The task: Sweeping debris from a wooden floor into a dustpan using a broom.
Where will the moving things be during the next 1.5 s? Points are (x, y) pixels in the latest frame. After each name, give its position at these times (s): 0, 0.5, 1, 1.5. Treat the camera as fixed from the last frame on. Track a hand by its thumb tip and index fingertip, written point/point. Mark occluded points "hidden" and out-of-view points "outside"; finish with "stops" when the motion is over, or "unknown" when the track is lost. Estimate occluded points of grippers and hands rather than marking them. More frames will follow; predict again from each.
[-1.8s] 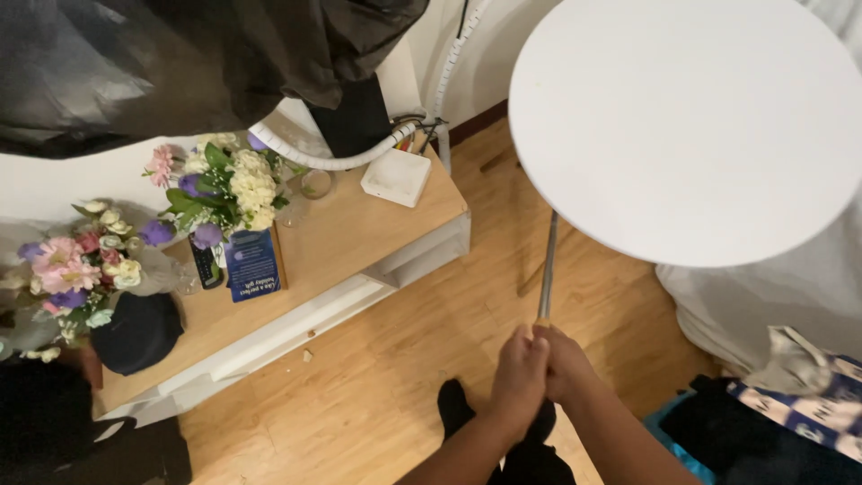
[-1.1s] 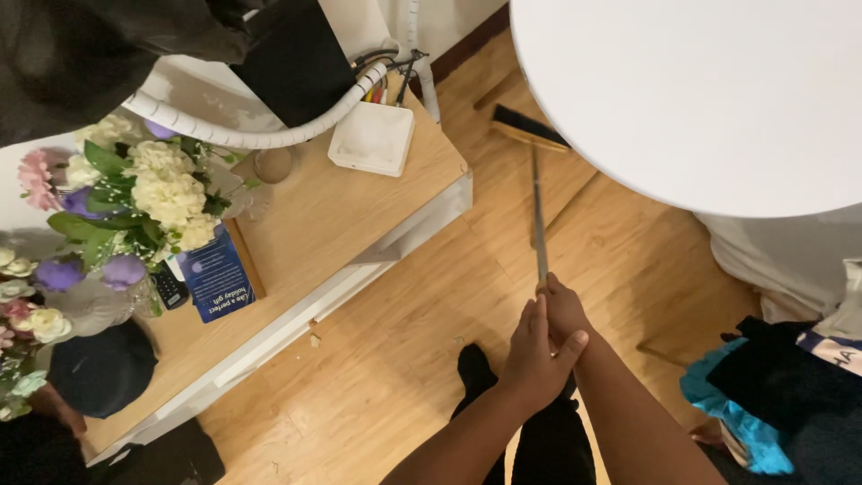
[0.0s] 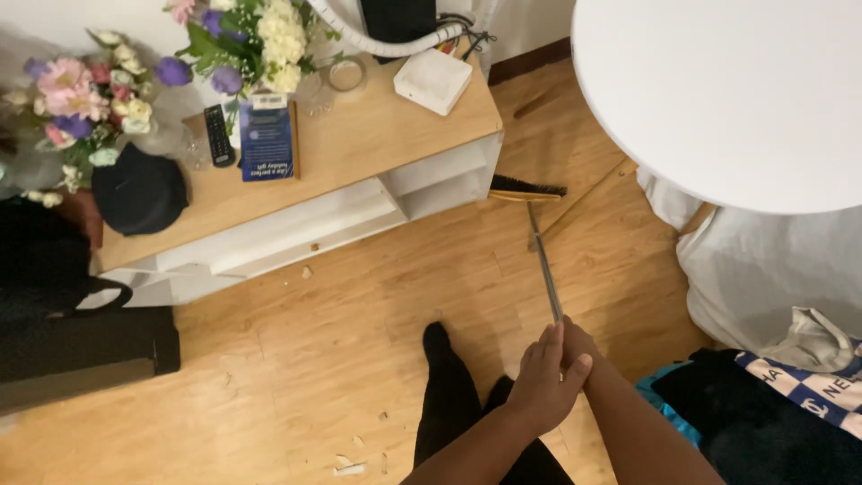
yellow broom with black bristles and metal handle: (539, 242) (540, 247) (531, 300) (504, 360)
left hand: (587, 362)/(556, 325) (565, 414)/(537, 380) (565, 438)/(534, 401) outside/(537, 455)
right hand: (543, 349)/(549, 348) (565, 342)/(570, 321) (543, 400)/(552, 382) outside/(517, 455)

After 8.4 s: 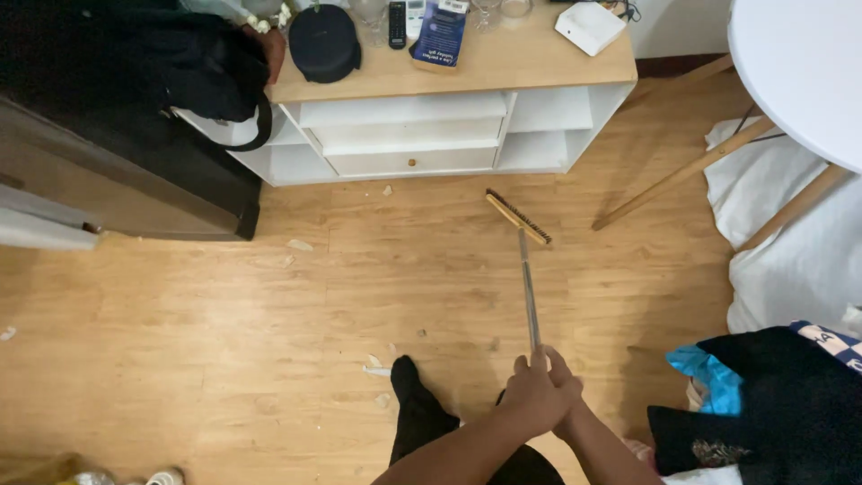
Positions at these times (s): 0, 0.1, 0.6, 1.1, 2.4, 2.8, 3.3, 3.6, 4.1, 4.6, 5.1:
yellow broom with black bristles and metal handle: (525, 267) (531, 263) (530, 262) (469, 252) (368, 237) (370, 275) (332, 252) (329, 252) (375, 286) (401, 277) (396, 258)
left hand: (580, 387)/(537, 348) (573, 377)/(532, 341) (546, 339)/(525, 330) (492, 324)/(477, 331) (420, 308)/(419, 314) (454, 375)/(440, 377) (372, 324)/(374, 323) (368, 323)/(359, 329) (438, 343)/(446, 347) (462, 348)/(483, 351) (443, 338)/(446, 344)
right hand: (566, 423)/(546, 444) (559, 405)/(540, 426) (523, 323)/(504, 345) (483, 317)/(465, 347) (425, 310)/(426, 335) (433, 344)/(428, 369) (380, 309)/(376, 331) (377, 313)/(379, 330) (444, 365)/(448, 371) (486, 344)/(482, 369) (443, 332)/(442, 348)

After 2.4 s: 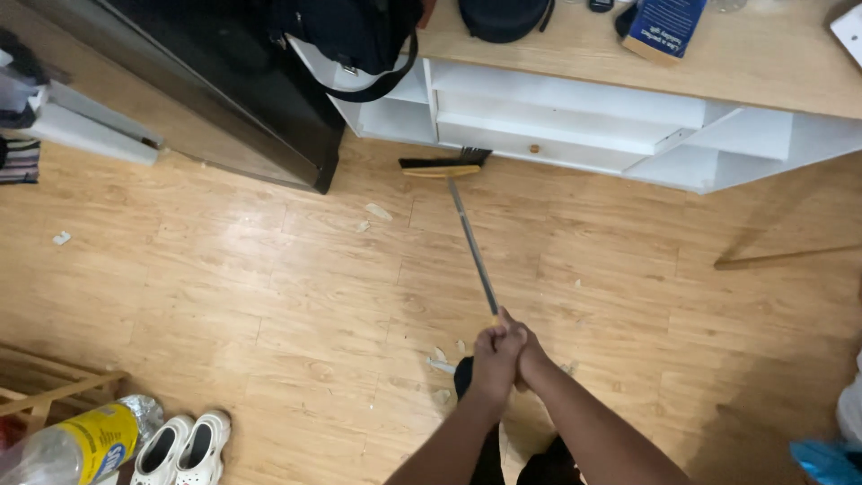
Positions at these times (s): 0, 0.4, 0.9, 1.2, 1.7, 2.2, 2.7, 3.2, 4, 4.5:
yellow broom with black bristles and metal handle: (465, 222) (451, 260) (424, 234) (422, 234) (457, 278) (490, 275) (498, 262) (519, 364) (647, 395) (636, 459)
left hand: (519, 334)/(511, 334) (540, 422)/(519, 413) (461, 340)/(459, 334) (459, 340)/(439, 335) (527, 377)/(527, 374) (545, 380)/(562, 383) (546, 386)/(539, 382) outside outside outside
right hand: (504, 316)/(499, 345) (495, 345)/(483, 370) (459, 308)/(449, 331) (457, 314)/(453, 331) (514, 387)/(513, 390) (573, 383)/(561, 409) (530, 359)/(520, 372) (562, 454)/(560, 434) outside outside

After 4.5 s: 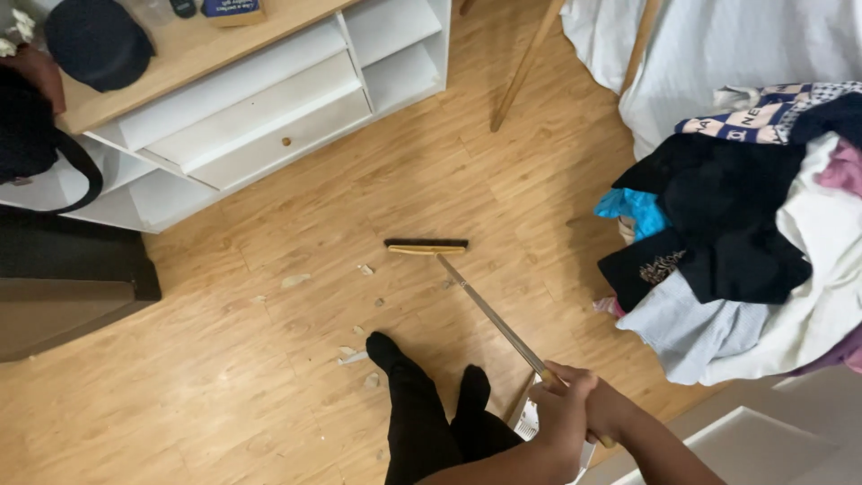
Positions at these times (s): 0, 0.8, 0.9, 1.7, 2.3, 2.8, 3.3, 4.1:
yellow broom with black bristles and metal handle: (467, 287) (551, 290) (542, 299) (414, 348) (489, 374) (432, 369) (440, 320) (378, 311)
left hand: (585, 377)/(558, 387) (578, 374)/(565, 378) (566, 386)/(547, 390) (437, 441)/(431, 442) outside/(464, 472) (440, 482)/(443, 475) (444, 459)/(436, 430) (426, 431)/(411, 413)
right hand: (533, 370)/(532, 345) (539, 374)/(534, 374) (533, 384)/(529, 383) (419, 431)/(416, 436) outside/(443, 460) (416, 483)/(421, 469) (429, 436)/(432, 420) (408, 424)/(412, 398)

